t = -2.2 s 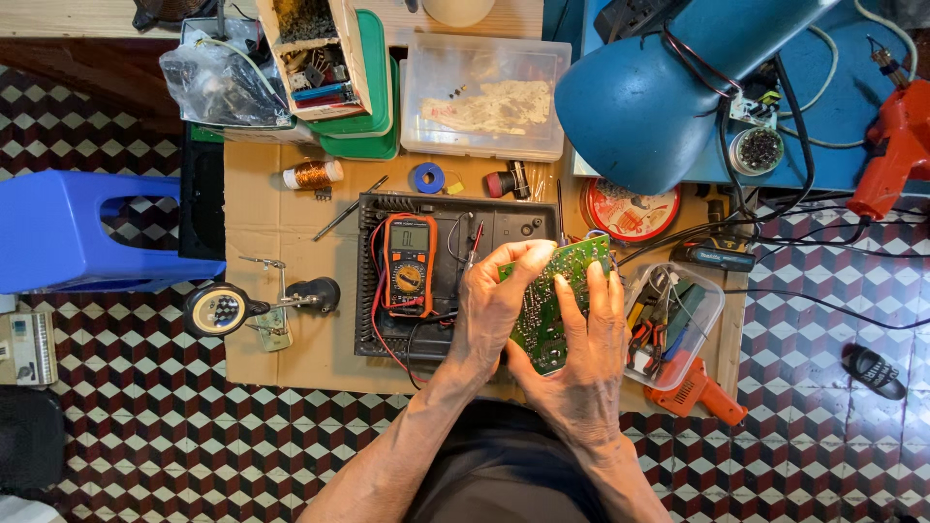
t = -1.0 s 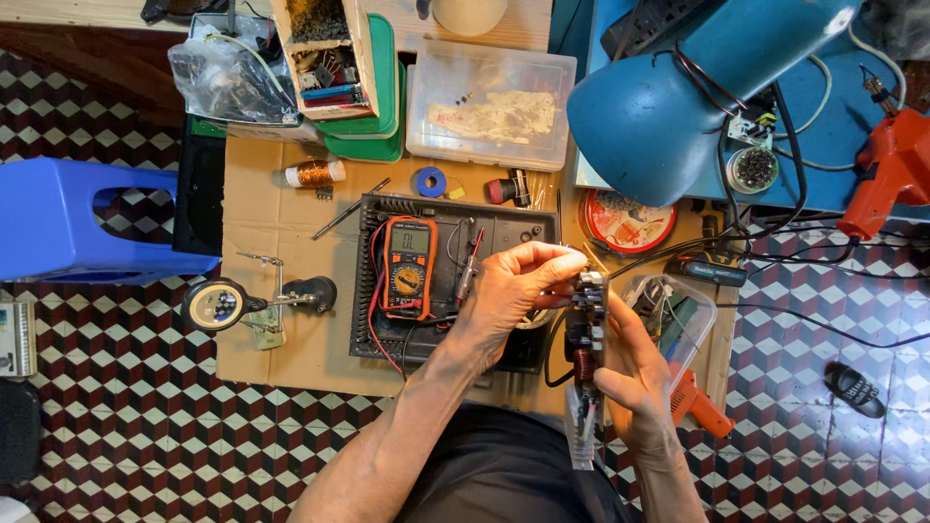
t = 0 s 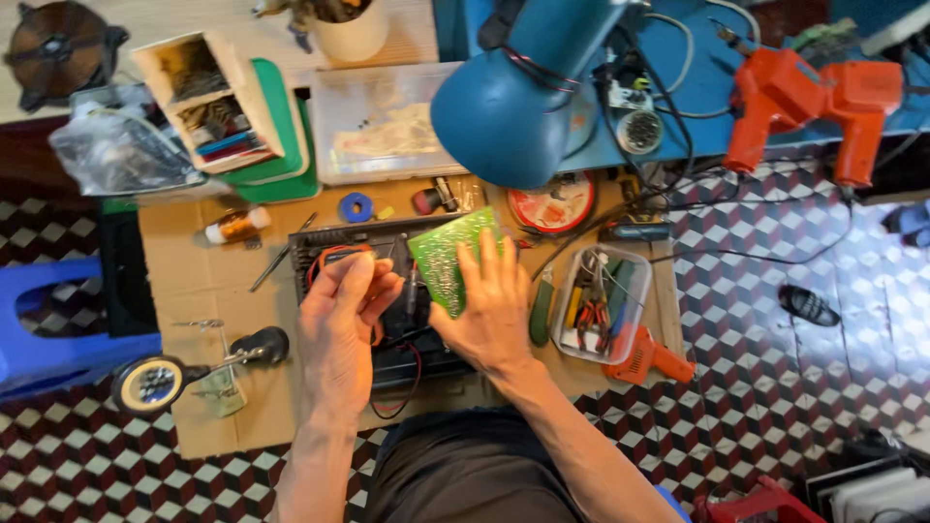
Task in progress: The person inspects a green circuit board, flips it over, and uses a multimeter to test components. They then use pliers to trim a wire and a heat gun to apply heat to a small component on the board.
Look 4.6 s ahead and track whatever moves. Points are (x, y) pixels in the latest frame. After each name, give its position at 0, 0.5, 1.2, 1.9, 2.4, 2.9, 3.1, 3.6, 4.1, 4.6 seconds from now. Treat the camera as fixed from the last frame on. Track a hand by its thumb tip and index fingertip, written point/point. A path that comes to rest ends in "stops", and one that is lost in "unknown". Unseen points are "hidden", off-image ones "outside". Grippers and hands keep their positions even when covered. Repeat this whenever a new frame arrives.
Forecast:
green circuit board: (455, 261) (482, 253) (473, 290) stops
red and black needle-nose pliers: (593, 307) (593, 307) (593, 278) (554, 295) (539, 282) stops
left hand: (364, 266)/(372, 261) (449, 267)/(454, 259) (464, 228)/(480, 218) (473, 223)/(485, 213) (465, 224)/(477, 214) (465, 226)/(476, 214) (469, 228)/(476, 214) (476, 229)/(480, 215) stops
right hand: (437, 308)/(465, 243) (452, 311)/(473, 258) (584, 300)/(597, 295) (553, 309)/(535, 313) (533, 297)/(524, 313) (525, 298)/(520, 309) (524, 298)/(518, 309) (527, 297)/(519, 290) stops

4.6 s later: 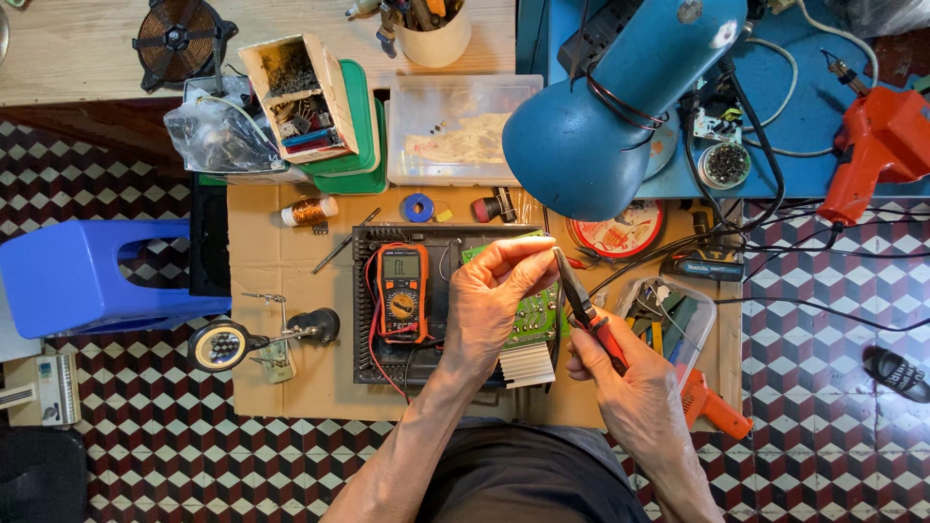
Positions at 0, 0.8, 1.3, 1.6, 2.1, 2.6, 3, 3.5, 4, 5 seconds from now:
red and black needle-nose pliers: (589, 320) (593, 321) (596, 324) (596, 319) (601, 314) (607, 318) stops
tiny electronic component: (555, 245) (563, 247) (566, 245) (553, 240) (546, 247) (546, 257) stops
left hand: (541, 259)/(549, 242) (546, 261)/(555, 250) (543, 251)/(553, 241) (538, 245)/(545, 232) (527, 245)/(543, 242) (527, 252)/(543, 253) stops
right hand: (580, 335)/(576, 315) (582, 340)/(575, 322) (586, 341)/(573, 341) (593, 333)/(575, 350) (606, 323)/(587, 337) (610, 329)/(603, 360) (611, 330)/(607, 361) (618, 333)/(610, 357) (618, 334)/(615, 363) (616, 333)/(602, 353)

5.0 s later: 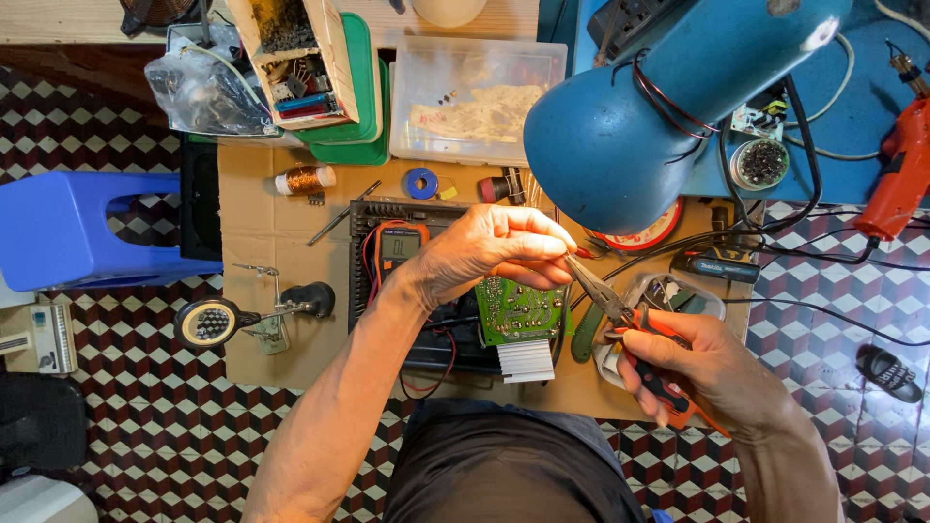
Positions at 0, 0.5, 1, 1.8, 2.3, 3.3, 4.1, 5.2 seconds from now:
red and black needle-nose pliers: (626, 321) (620, 321) (617, 317) stops
tiny electronic component: (568, 251) (572, 244) (576, 237) stops
left hand: (553, 244)/(569, 246) (555, 240)/(574, 237) (560, 234)/(576, 232) (562, 228)/(588, 230) (559, 227)/(586, 225) (566, 228)/(587, 221) (562, 231)/(587, 227) (563, 233)/(586, 229)
right hand: (633, 334)/(614, 352) (633, 330)/(606, 342) (626, 330)/(597, 339) (620, 332)/(592, 334) (613, 330)/(586, 334) (612, 332)/(583, 336) (613, 338)/(579, 331) (618, 336)/(588, 336)

